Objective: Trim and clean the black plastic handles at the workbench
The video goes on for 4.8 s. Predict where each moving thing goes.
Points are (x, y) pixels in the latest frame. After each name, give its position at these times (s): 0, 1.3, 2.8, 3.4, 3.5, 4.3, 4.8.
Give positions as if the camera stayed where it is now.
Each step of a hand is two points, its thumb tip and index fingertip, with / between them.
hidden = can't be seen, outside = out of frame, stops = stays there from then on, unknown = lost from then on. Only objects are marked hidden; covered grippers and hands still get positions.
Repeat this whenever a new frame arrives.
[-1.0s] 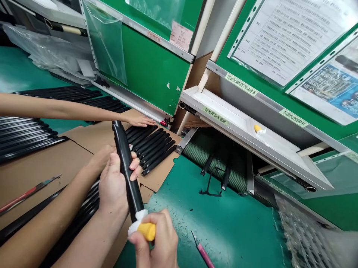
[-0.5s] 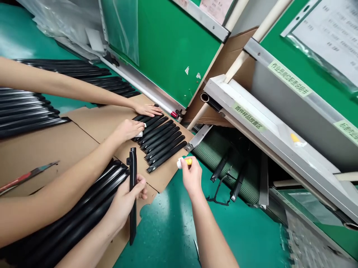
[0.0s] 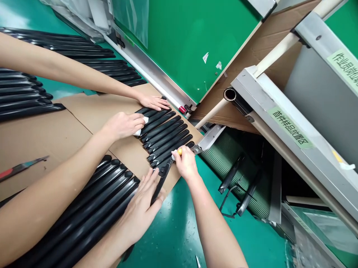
black plastic handle: (152, 199) (151, 192) (144, 184) (147, 175) (145, 174) (140, 167) (138, 158)
yellow applicator with white pad: (177, 153) (176, 145) (179, 135) (168, 133) (160, 136) (165, 126) (164, 121)
left hand: (161, 195)/(163, 193) (163, 182)/(164, 183) (155, 170)/(157, 169) (157, 161)/(159, 160) (156, 161)/(158, 160) (151, 152)/(152, 152) (150, 146)/(152, 146)
right hand: (175, 151)/(177, 153) (171, 145)/(174, 146) (175, 134)/(176, 134) (163, 134)/(166, 134) (163, 133)/(167, 133) (161, 125)/(164, 126) (159, 122)/(161, 122)

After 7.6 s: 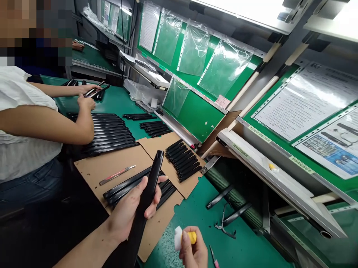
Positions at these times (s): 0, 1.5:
black plastic handle: (144, 208) (183, 191)
left hand: (149, 177)/(164, 178) (173, 169)/(191, 173)

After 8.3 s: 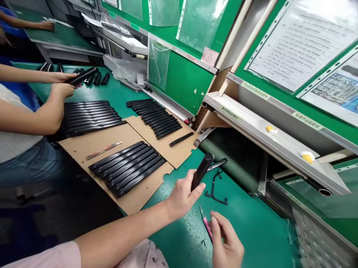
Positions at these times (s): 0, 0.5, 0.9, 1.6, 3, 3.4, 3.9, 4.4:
black plastic handle: (200, 173) (178, 184) (176, 188) (165, 171) (195, 201) stops
black plastic handle: (215, 165) (215, 165) (215, 165) (215, 165) (223, 188) (196, 203) (192, 216) (187, 234)
black branched plastic sprue: (214, 190) (214, 190) (214, 190) (215, 181) hidden hidden hidden hidden
pink craft knife: (206, 224) (206, 224) (206, 224) (206, 224) (206, 224) (206, 224) (205, 220) (192, 247)
left hand: (205, 186)/(201, 180) (187, 171)/(184, 177) (179, 168)/(178, 172) (163, 176)/(167, 168) (226, 190)/(226, 187) (193, 214)/(187, 210) unknown
right hand: (212, 220)/(208, 217) (198, 240)/(201, 230) (175, 221)/(172, 225) (213, 186)/(216, 188) outside (204, 224)/(202, 215) (209, 228)/(210, 221) (215, 231)/(193, 227)

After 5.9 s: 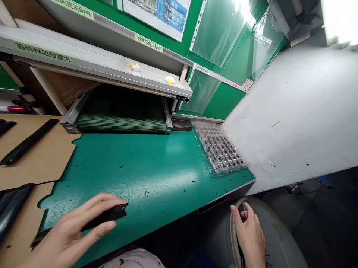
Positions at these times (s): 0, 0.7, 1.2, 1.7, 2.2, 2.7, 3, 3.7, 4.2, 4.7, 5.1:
black plastic handle: (84, 223) (56, 243) outside outside outside outside outside (35, 214) outside outside outside
pink craft knife: (244, 213) (101, 228) (40, 253) (49, 243) (36, 243) (33, 246) (55, 235) (52, 241) outside (64, 235) (16, 267)
left hand: (115, 219)/(122, 207) (70, 244)/(93, 218) outside/(30, 243) outside outside outside outside (41, 211)/(44, 194) outside outside/(22, 184) (2, 186)/(9, 185)
right hand: (232, 201)/(238, 202) (91, 236)/(78, 220) (23, 266)/outside (26, 246)/(26, 223) outside/(13, 228) outside/(11, 225) (35, 243)/(13, 228) (1, 242)/(14, 212) outside (52, 223)/(47, 239) outside

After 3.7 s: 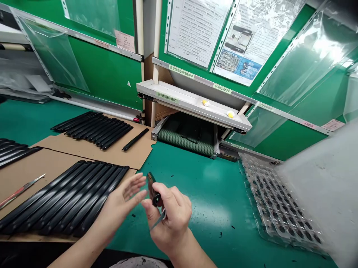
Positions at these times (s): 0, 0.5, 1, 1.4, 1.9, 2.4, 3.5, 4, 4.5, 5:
black plastic handle: (154, 191) (122, 176) (126, 189) (125, 181) (127, 187) (129, 185) (119, 187) (117, 186) (115, 182) (111, 186)
pink craft knife: (162, 216) (136, 253) (153, 213) (137, 220) (149, 220) (152, 222) (145, 214) (147, 218) (142, 221) (150, 226)
left hand: (147, 189)/(146, 177) (129, 154)/(137, 155) (141, 173)/(147, 167) (141, 165)/(141, 165) (144, 172)/(143, 169) (145, 171)/(144, 169) (127, 170)/(135, 167) (123, 169)/(129, 167) (116, 165)/(127, 169) (112, 169)/(121, 188)
right hand: (143, 201)/(147, 185) (131, 228)/(130, 231) (150, 200)/(140, 209) (117, 235)/(133, 230) (100, 255)/(139, 235) (106, 251)/(141, 237) (94, 263)/(136, 227) (101, 250)/(138, 231) (118, 236)/(136, 240) (139, 222)/(133, 219)

